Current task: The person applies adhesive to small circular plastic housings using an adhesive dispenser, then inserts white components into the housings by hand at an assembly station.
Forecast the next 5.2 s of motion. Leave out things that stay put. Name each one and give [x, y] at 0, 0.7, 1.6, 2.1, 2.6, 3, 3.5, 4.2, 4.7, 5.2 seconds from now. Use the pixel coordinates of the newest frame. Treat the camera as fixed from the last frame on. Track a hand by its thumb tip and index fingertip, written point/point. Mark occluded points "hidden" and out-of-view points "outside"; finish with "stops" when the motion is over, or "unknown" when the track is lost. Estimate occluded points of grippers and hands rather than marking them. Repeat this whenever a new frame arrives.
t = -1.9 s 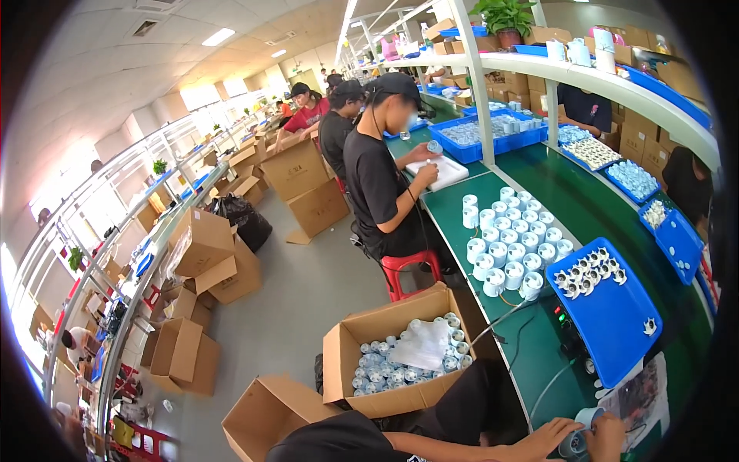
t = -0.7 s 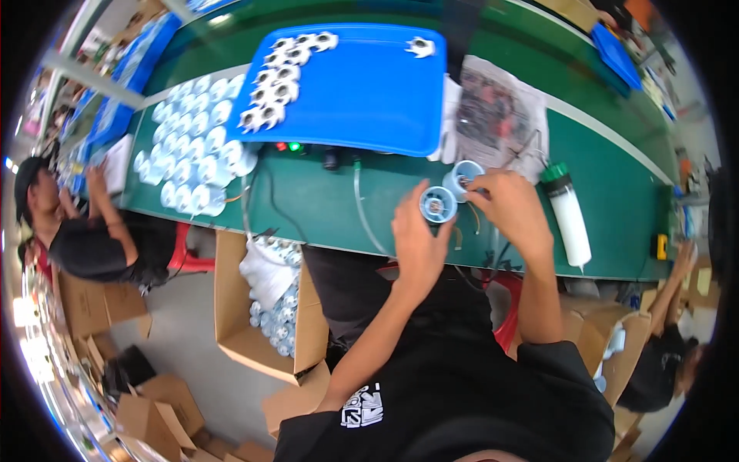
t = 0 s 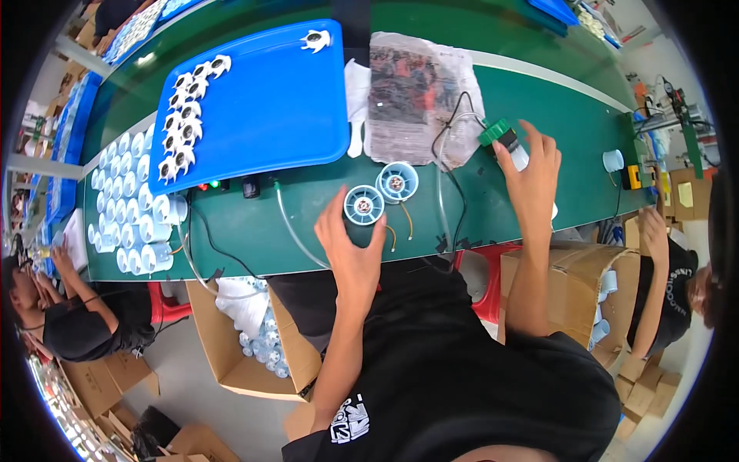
white adhesive dispenser with green cap: [516, 159] [461, 104] [416, 144] [416, 148] [413, 152] [443, 136] [468, 114] [460, 117] stops
light blue round housing: [364, 206] [372, 213] [378, 212] [377, 212] [377, 212] [377, 212] [370, 215] stops
left hand: [384, 223]/[343, 190] [394, 217]/[353, 193] [395, 220]/[361, 195] [392, 221]/[359, 195] [392, 221]/[359, 195] [395, 217]/[359, 193] [396, 222]/[393, 193] stops
right hand: [496, 147]/[523, 125] [550, 65]/[446, 8] [519, 109]/[405, 61] [532, 125]/[414, 60] [533, 131]/[414, 66] [569, 118]/[456, 43] [562, 85]/[478, 38] [544, 85]/[462, 41] [550, 88]/[468, 40] [551, 81]/[472, 45]

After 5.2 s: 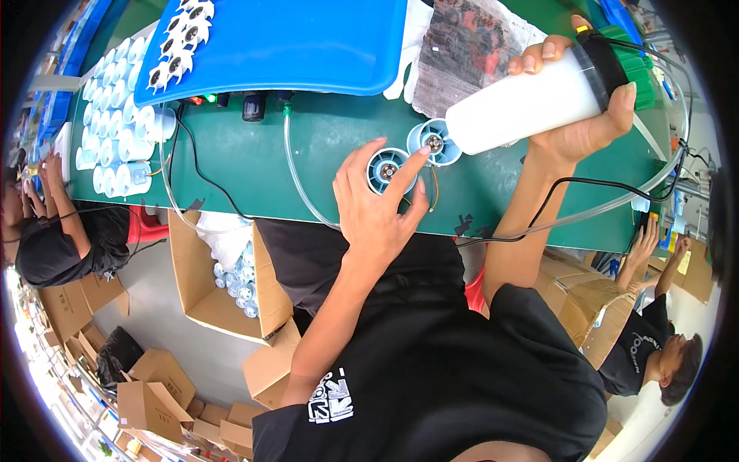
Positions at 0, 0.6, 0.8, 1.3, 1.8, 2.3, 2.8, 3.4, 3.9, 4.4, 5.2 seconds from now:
white adhesive dispenser with green cap: [545, 98] [579, 172] [556, 166] [561, 174] stops
light blue round housing: [388, 171] [393, 169] [398, 164] [389, 152] [394, 157] [373, 168] [372, 184] [364, 196] [239, 154] [231, 159] [231, 159]
light blue round housing: [434, 142] [434, 142] [434, 142] [434, 142] [434, 142] [434, 142] [434, 142] [434, 142] [434, 142] [434, 142] [412, 145]
white plastic impeller: hidden [193, 36] [193, 36] [193, 36] [211, 43] [369, 167] [369, 184] [360, 201] [239, 150] [224, 160] [224, 160]
white plastic impeller: hidden outside outside outside outside outside outside outside outside outside [385, 24]
left hand: [413, 185]/[424, 152] [411, 183]/[383, 135] [412, 175]/[383, 129] [409, 164]/[367, 118] [411, 168]/[376, 127] [401, 179]/[363, 135] [393, 195]/[361, 151] [379, 208]/[353, 158] [266, 155]/[225, 135] [464, 183]/[424, 119] [431, 159]/[392, 120]
right hand: [643, 108]/[575, 28] [556, 135]/[587, 129] [529, 141]/[567, 121] [246, 15]/[224, 19] [259, 46]/[256, 41] [387, 157]/[389, 152] [383, 161]/[387, 159] [378, 195]/[358, 180] [391, 45]/[415, 75] outside [418, 61]/[422, 42]

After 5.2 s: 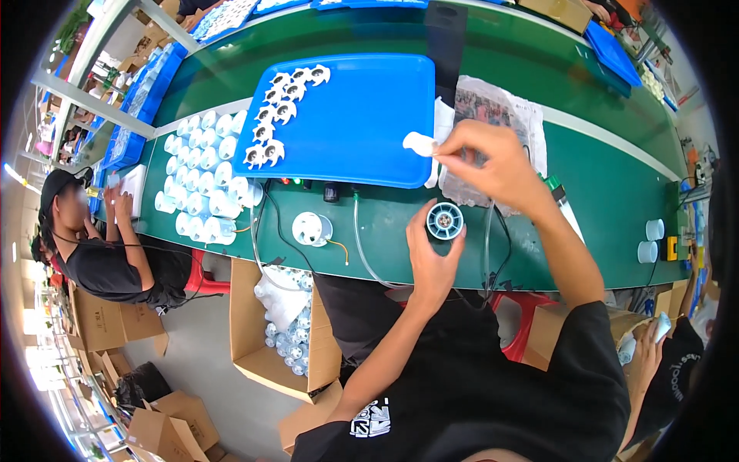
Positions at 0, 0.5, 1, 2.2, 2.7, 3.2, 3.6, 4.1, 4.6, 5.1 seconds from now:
light blue round housing: [312, 229] [312, 229] [312, 229] [312, 229] [312, 229] [313, 225] [156, 240] [176, 207] hidden hidden
light blue round housing: [445, 222] [450, 226] [447, 229] [449, 238] [305, 271] [327, 255] [174, 255] [169, 216] hidden hidden
white plastic impeller: [419, 144] [452, 222] [452, 223] [449, 236] [304, 271] [325, 254] hidden hidden hidden hidden
left hand: [461, 232]/[431, 204] [463, 237]/[437, 207] [458, 241]/[435, 209] [435, 233]/[431, 221] [291, 271]/[288, 264] [315, 248]/[313, 231] [161, 255]/[156, 252] [169, 213]/[169, 216] [132, 221]/[129, 212] [396, 223]/[402, 249]
right hand: [443, 163]/[444, 149] [456, 213]/[458, 214] [452, 217]/[455, 218] [474, 169]/[486, 188] [476, 164]/[485, 186] [481, 159]/[484, 185] [481, 162]/[484, 187] [483, 167]/[488, 193] [455, 186]/[471, 203] [437, 191]/[455, 205]

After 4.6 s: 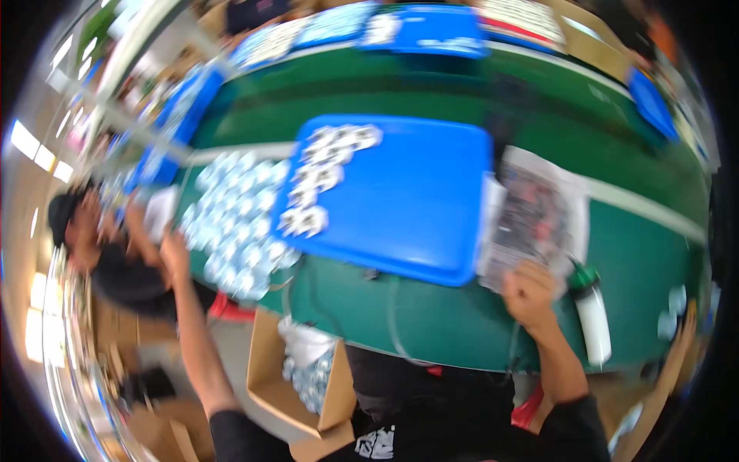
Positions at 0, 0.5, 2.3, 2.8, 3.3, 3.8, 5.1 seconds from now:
light blue round housing: [666, 326] [666, 326] [674, 326] [574, 294] [483, 325] [465, 309] [459, 317]
light blue round housing: [677, 300] [677, 300] [681, 307] [576, 253] [516, 313] [513, 313] [502, 326]
left hand: [178, 232]/[175, 223] [441, 300]/[442, 324] [471, 304]/[463, 322] [466, 315]/[459, 308] [487, 331]/[483, 296] [479, 321]/[462, 283] [475, 329]/[447, 292]
right hand: [504, 274]/[515, 293] [486, 279]/[500, 294] [679, 318]/[683, 310] [584, 273]/[583, 258] [498, 322]/[512, 319] [508, 330]/[513, 322] [578, 317]/[606, 283]

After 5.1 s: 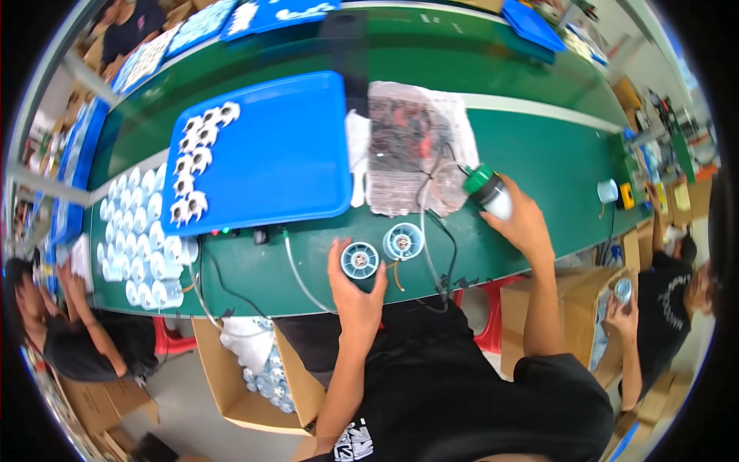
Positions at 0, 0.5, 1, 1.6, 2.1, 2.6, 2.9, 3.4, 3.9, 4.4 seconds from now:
white adhesive dispenser with green cap: [497, 200] [501, 166] [418, 190] [414, 194] [418, 198] [422, 197] [453, 181] [470, 172] stops
left hand: [382, 266]/[335, 240] [384, 264]/[346, 238] [390, 261]/[355, 237] stops
right hand: [488, 218]/[504, 176] [550, 159]/[513, 84] [507, 152]/[424, 112] [510, 155]/[417, 119] [515, 169]/[417, 152] [518, 172]/[422, 161] [543, 150]/[456, 109] [545, 137]/[465, 101] [541, 132]/[461, 108] [542, 130]/[467, 120]

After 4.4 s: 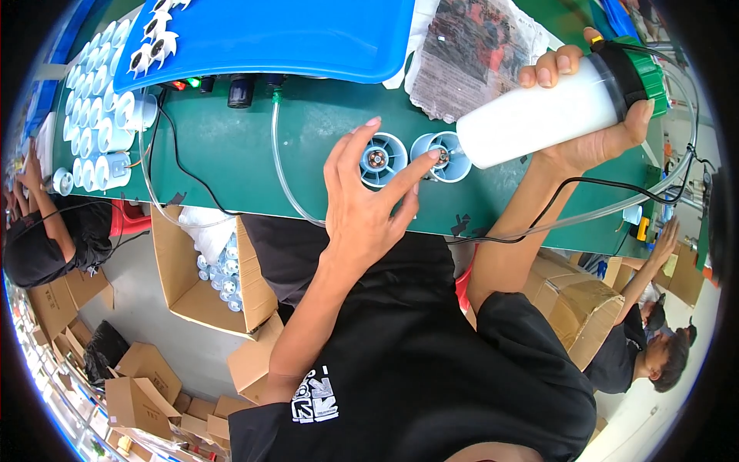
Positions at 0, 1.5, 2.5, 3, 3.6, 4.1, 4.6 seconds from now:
white adhesive dispenser with green cap: [557, 110] [590, 186] [572, 195] stops
light blue round housing: [381, 159] [403, 141] [406, 147] [404, 148] [404, 149] [381, 157] [376, 168]
white plastic impeller: [162, 47] [162, 47] [162, 47] [174, 41] [187, 37] [312, 90] [381, 166]
left hand: [400, 187]/[432, 160] [423, 163]/[382, 112] [420, 170]/[385, 111] [419, 169]/[382, 114] [417, 171]/[378, 115] [404, 170]/[365, 127] [397, 175]/[368, 135]
right hand: [656, 125]/[595, 54] [586, 134]/[603, 127] [232, 19]/[211, 16] [209, 37]/[198, 39] [231, 33]/[226, 33] [357, 75]/[362, 66] [389, 151]/[391, 140]

